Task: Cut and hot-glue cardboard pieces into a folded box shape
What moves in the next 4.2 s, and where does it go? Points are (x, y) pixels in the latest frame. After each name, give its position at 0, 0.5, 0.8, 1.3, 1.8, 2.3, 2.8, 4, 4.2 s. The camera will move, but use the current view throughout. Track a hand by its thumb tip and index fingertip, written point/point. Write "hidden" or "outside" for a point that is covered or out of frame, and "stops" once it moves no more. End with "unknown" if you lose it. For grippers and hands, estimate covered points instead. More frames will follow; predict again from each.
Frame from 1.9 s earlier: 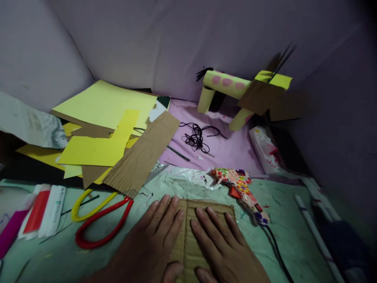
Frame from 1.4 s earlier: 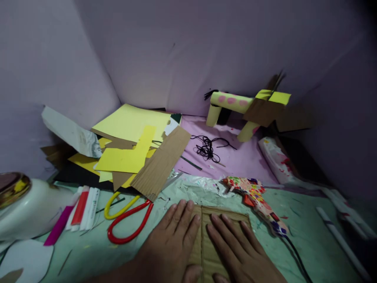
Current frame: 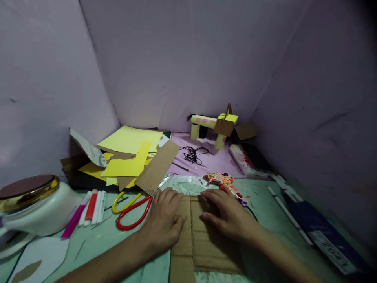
L-shaped cardboard piece with shipping label: (201, 240) (201, 240) (201, 237) (203, 235) (201, 237) (201, 236) (202, 239) (195, 234) (195, 235)
left hand: (181, 216)/(185, 196) (178, 205)/(184, 188) (180, 202)/(182, 186) (182, 200)/(180, 187) (184, 202)/(180, 185) (181, 201)/(179, 182) (184, 209)/(186, 187) (188, 210)/(189, 208) (186, 209)/(188, 205)
right hand: (206, 213)/(200, 196) (207, 193)/(198, 187) (207, 192)/(197, 188) (208, 192)/(200, 189) (204, 194)/(202, 201) (204, 195)/(205, 201) (209, 194)/(211, 203) (213, 228)/(206, 209) (211, 227)/(207, 210)

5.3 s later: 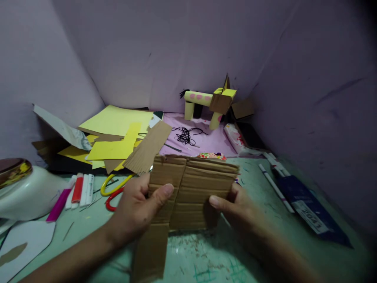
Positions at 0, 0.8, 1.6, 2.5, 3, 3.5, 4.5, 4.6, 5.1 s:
L-shaped cardboard piece with shipping label: (184, 201) (191, 218) (186, 217) (186, 217) (186, 217) (186, 217) (186, 217) (186, 217) (194, 219)
left hand: (176, 188)/(177, 188) (157, 219)/(181, 215) (173, 243)/(179, 195) (178, 238)/(179, 200) (179, 215)/(178, 201) (179, 195)/(175, 194) (161, 178)/(150, 193) (164, 184)/(152, 200) (171, 191)/(162, 199)
right hand: (210, 199)/(203, 180) (224, 232)/(221, 233) (198, 228)/(191, 194) (203, 255)/(180, 228) (195, 252)/(183, 250) (194, 252)/(181, 251) (211, 224)/(202, 216) (217, 209)/(213, 192) (221, 210)/(218, 204)

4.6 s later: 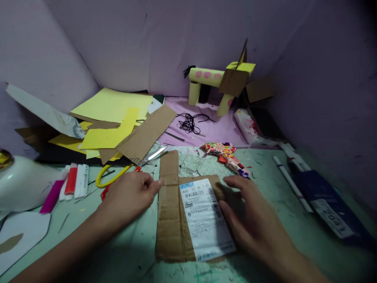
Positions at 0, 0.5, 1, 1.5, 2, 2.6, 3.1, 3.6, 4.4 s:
L-shaped cardboard piece with shipping label: (188, 215) (196, 218) (196, 202) (188, 208) (195, 193) (192, 195) (198, 203) (197, 197) (197, 197)
long brown cardboard strip: (147, 135) (147, 135) (147, 135) (147, 135) (147, 135) (127, 124) (184, 174) (180, 178) (178, 177)
left hand: (163, 178)/(149, 195) (170, 187)/(160, 194) (148, 180)/(149, 182) (156, 165)/(157, 166) (105, 137)/(105, 149) (115, 143)/(111, 135) (162, 197)/(158, 195) (152, 195)/(149, 203) (154, 194)/(145, 204)
right hand: (222, 207)/(219, 188) (229, 211)/(224, 203) (244, 196)/(236, 187) (228, 214)/(217, 189) (228, 200)/(223, 182) (221, 198)/(219, 186) (215, 197)/(214, 188) (206, 204)/(198, 183) (193, 204)/(180, 199)

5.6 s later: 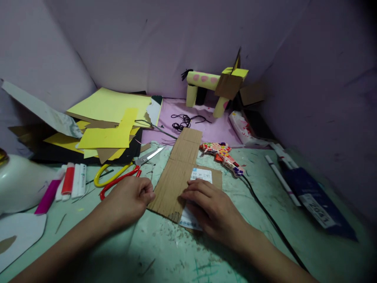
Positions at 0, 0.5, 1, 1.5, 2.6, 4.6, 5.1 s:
L-shaped cardboard piece with shipping label: (194, 193) (194, 193) (198, 198) (196, 198) (188, 195) (174, 209) (181, 228)
long brown cardboard strip: (176, 175) (182, 171) (183, 171) (182, 169) (128, 115) (111, 131) (105, 124)
left hand: (153, 194)/(147, 201) (168, 196)/(184, 188) (169, 197)/(183, 189) (178, 212)/(181, 182) (131, 156)/(125, 137) unknown
right hand: (191, 204)/(180, 201) (196, 206)/(183, 204) (220, 200)/(215, 191) (213, 198)/(207, 183) (211, 199)/(206, 182) (203, 206)/(208, 193) (209, 209)/(210, 214)

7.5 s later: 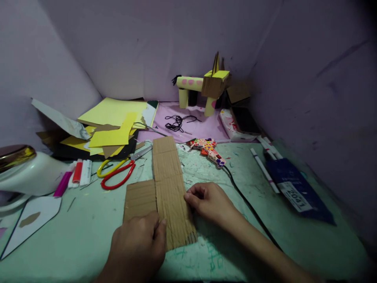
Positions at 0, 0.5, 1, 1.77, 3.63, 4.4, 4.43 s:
L-shaped cardboard piece with shipping label: (143, 200) (145, 203) (152, 214) (147, 217) (156, 201) (153, 205) (155, 205)
long brown cardboard strip: (171, 191) (171, 193) (171, 188) (170, 187) (175, 175) (183, 176) (187, 173)
left hand: (161, 219)/(157, 236) (161, 221)/(161, 232) (130, 201)/(131, 215) (122, 190)/(127, 184) (104, 192)/(123, 194) (132, 194)/(130, 189) (131, 193)/(129, 189)
right hand: (184, 198)/(186, 204) (174, 191)/(183, 194) (180, 189)/(187, 196) (179, 188)/(185, 193) (186, 178)/(186, 183) (194, 170)/(200, 180) (196, 167)/(202, 178)

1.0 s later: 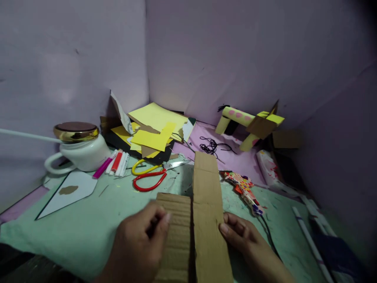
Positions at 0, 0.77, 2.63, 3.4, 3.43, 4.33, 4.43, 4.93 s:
L-shaped cardboard piece with shipping label: (177, 236) (171, 236) (186, 224) (177, 225) (178, 225) (192, 202) (205, 196) (203, 208)
long brown cardboard strip: (209, 218) (208, 217) (222, 208) (222, 209) (228, 208) (214, 150) stops
left hand: (169, 214)/(164, 229) (164, 199)/(161, 192) (149, 195)/(158, 202) (170, 206)/(163, 198) (169, 205)/(162, 197) (167, 171)/(165, 173) (167, 171)/(165, 170) (171, 174)/(167, 174)
right hand: (218, 223)/(219, 233) (217, 222)/(217, 228) (233, 216)/(226, 219) (236, 208)/(236, 221) (240, 206)/(241, 219) (224, 213)/(217, 193) (232, 208)/(226, 190) (228, 216)/(222, 201)

